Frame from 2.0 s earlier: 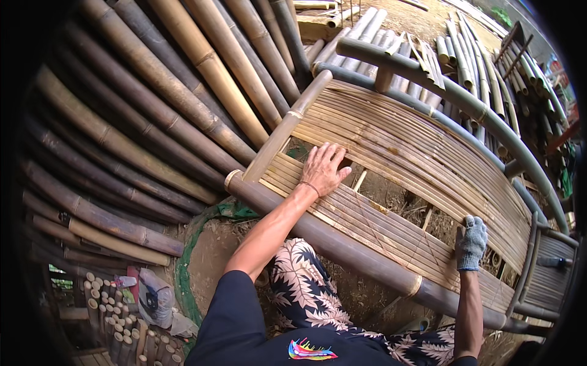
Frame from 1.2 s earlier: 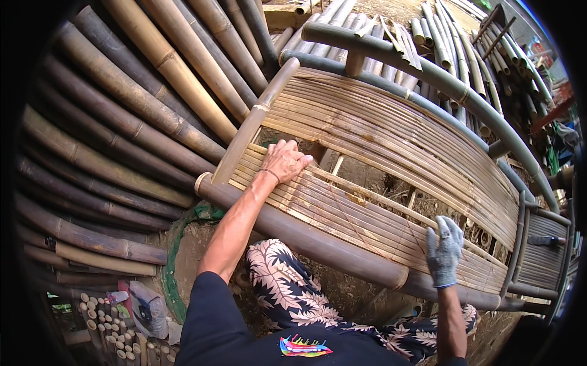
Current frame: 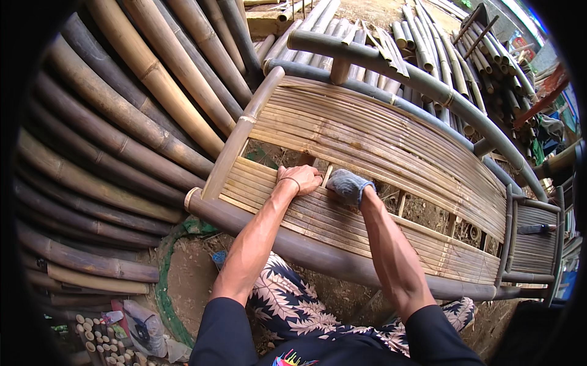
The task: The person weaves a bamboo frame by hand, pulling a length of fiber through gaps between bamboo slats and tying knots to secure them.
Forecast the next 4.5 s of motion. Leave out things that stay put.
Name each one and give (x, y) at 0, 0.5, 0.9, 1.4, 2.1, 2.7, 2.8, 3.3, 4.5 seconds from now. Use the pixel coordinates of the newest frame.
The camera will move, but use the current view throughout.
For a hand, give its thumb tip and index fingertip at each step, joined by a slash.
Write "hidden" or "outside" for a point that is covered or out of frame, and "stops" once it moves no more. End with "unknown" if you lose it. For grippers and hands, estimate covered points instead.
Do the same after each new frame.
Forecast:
short reddish fiber strand: (323, 189) (320, 183) (334, 206) (300, 202) (352, 242) (388, 235) stops
short reddish fiber strand: (409, 242) (412, 246) (412, 246) (412, 246) (412, 246) (415, 240) (415, 239) (381, 206) (402, 236)
left hand: (315, 177)/(312, 177) (318, 178)/(316, 182) (314, 183)/(307, 190) (320, 183)/(315, 190) (319, 186)/(317, 172) (409, 250)/(408, 243) (416, 245)/(414, 238) (368, 198)/(370, 193) (432, 280)/(434, 263)
right hand: (333, 191)/(334, 191) (318, 189)/(321, 185) (369, 253)/(373, 248) (310, 227)/(321, 228) (346, 306)/(342, 298) (432, 258)/(445, 245) (414, 262)/(422, 245) (408, 210)/(407, 212) (421, 232)/(417, 238)

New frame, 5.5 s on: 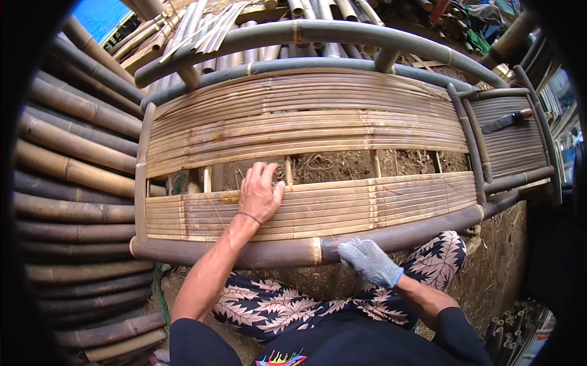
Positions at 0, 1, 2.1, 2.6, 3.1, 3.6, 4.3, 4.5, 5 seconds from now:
short reddish fiber strand: (316, 222) (322, 205) stops
long reddish fiber strand: hidden (474, 130) (426, 246) (433, 256) (355, 274) (330, 276) (305, 268) (321, 267) (320, 292)
left hand: (286, 181)/(287, 167) (388, 227)/(384, 225) (340, 113)/(332, 121) (98, 169)/(105, 162) (317, 226)/(338, 230) (302, 255)/(307, 264) (286, 278)/(294, 271) (308, 276)/(318, 272) (328, 298)/(327, 296)
right hand: (342, 263)/(345, 260) (476, 128)/(478, 127) (468, 285)/(464, 283) (515, 223)/(515, 221) (370, 323)/(368, 316) (364, 320)/(365, 295) (365, 265)/(363, 270) (329, 295)/(333, 294) (326, 295)/(319, 284)

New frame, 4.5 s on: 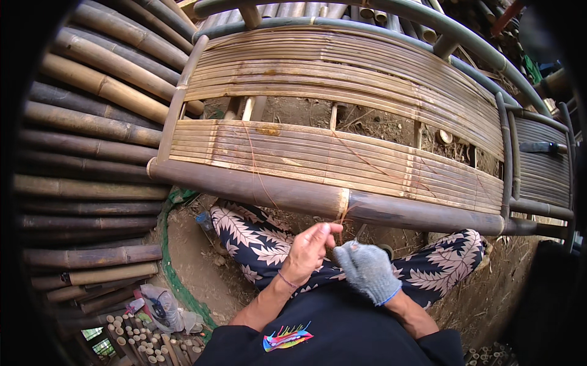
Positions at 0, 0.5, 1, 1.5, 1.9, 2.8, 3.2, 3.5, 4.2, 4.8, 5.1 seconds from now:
short reddish fiber strand: (255, 167) (255, 167) (255, 167) (255, 167) (255, 167) (256, 167) (268, 191) (260, 195) (263, 189) (265, 196) (261, 192)
long reddish fiber strand: (342, 222) (334, 249) (350, 226) (345, 232) (273, 246) (274, 209) (282, 233) (281, 233) (272, 220) (283, 224) (282, 233)
left hand: (327, 227)/(337, 227) (340, 258)/(339, 256) (345, 225)/(354, 224) (333, 227)/(340, 227) (253, 245)/(261, 243) (271, 219)/(273, 216) (270, 248)/(274, 244) (275, 240)/(275, 231) (268, 231)/(264, 226) (265, 241)/(265, 237) (277, 243)/(281, 234)
right hand: (342, 255)/(346, 256) (339, 253)/(335, 240) (343, 257)/(342, 263) (337, 261)/(336, 257) (290, 231)/(308, 224) (284, 225)/(275, 212) (305, 248)/(298, 237) (288, 237)/(280, 217) (281, 233)/(277, 217) (294, 225)/(292, 219) (285, 247)/(287, 236)

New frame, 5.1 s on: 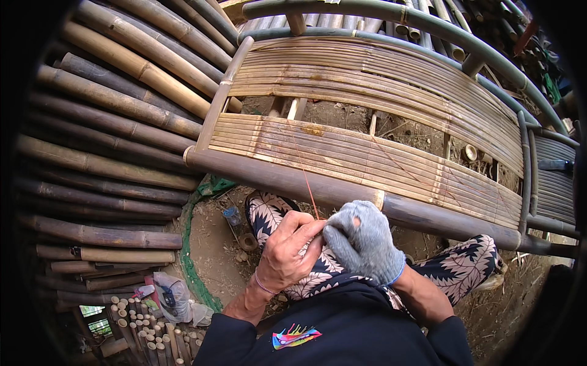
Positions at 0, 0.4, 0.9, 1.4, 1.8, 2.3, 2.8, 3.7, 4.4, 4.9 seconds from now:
long reddish fiber strand: (325, 222) (311, 210) (320, 206) (311, 216) (322, 232) hidden hidden hidden hidden hidden
long reddish fiber strand: hidden hidden hidden hidden hidden hidden hidden (564, 141) (521, 153) (509, 198)
left hand: (318, 233)/(324, 223) (310, 220)/(308, 211) (312, 217)/(310, 208) (308, 225)/(308, 222) (328, 247)/(327, 244) (483, 186)/(484, 172) (480, 198)/(471, 192) (484, 199)/(476, 192) (517, 141)/(513, 144) (378, 153)/(378, 156)
right hand: (326, 237)/(329, 226) (317, 224)/(317, 208) (322, 221)/(326, 210) (323, 233)/(319, 220) (472, 194)/(474, 200) (559, 197)/(562, 194) unknown

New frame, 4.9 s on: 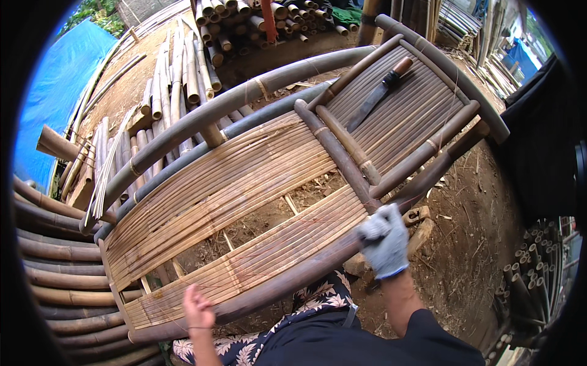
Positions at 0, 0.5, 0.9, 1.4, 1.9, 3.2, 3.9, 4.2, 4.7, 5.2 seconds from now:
short reddish fiber strand: (206, 285) (206, 285) (206, 285) (206, 285) (206, 285) (206, 285) (206, 285) (206, 285) (206, 285) (217, 294)
long reddish fiber strand: (307, 222) (275, 272) (289, 303) (305, 305) (315, 299) (327, 314) (316, 303) (291, 325) (269, 288) (263, 317)
left hand: (191, 284)/(193, 286) (268, 275)/(273, 278) (247, 344)/(242, 340) (283, 261)/(295, 262) (310, 299)/(312, 300) (301, 263)/(315, 259) (309, 306)/(310, 304) (256, 315)/(261, 317) (261, 287)/(266, 286) (258, 311)/(259, 314)
right hand: (387, 204)/(391, 223) (298, 280)/(290, 275) (340, 232)/(337, 246) (322, 328)/(326, 325) (314, 284)/(307, 278) (357, 314)/(355, 313) (317, 298)/(314, 296) (289, 272)/(292, 264) (269, 284)/(272, 281) (257, 299)/(258, 308)

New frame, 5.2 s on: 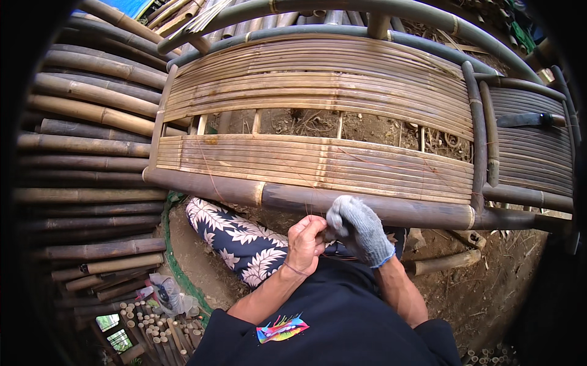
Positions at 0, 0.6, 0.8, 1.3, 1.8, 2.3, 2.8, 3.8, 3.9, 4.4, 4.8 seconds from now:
short reddish fiber strand: (286, 174) (287, 196) (304, 205) (299, 202) (286, 169) (279, 171) (276, 185) (276, 187) (277, 188) (273, 193) (266, 213)
long reddish fiber strand: (327, 229) (304, 246) (309, 236) (303, 226) (299, 216) (304, 209) (314, 218) (314, 212) (318, 213) (309, 226) (286, 275)
left hand: (323, 220)/(322, 222) (300, 237)/(298, 249) (298, 245)/(298, 246) (285, 239)/(288, 238) (289, 228)/(291, 227) (297, 217)/(295, 211) (301, 230)/(302, 223) (295, 222)/(296, 218) (293, 222)/(295, 218) (293, 230)/(293, 226) (275, 285)/(270, 270)
right hand: (339, 207)/(332, 217) (311, 238)/(297, 222) (330, 238)/(324, 227) (326, 235)/(326, 215) (317, 216)/(313, 200) (314, 212)/(315, 207) (326, 192)/(327, 184) (338, 205)/(336, 193) (347, 217)/(353, 175) (333, 233)/(326, 218) (301, 277)/(308, 272)

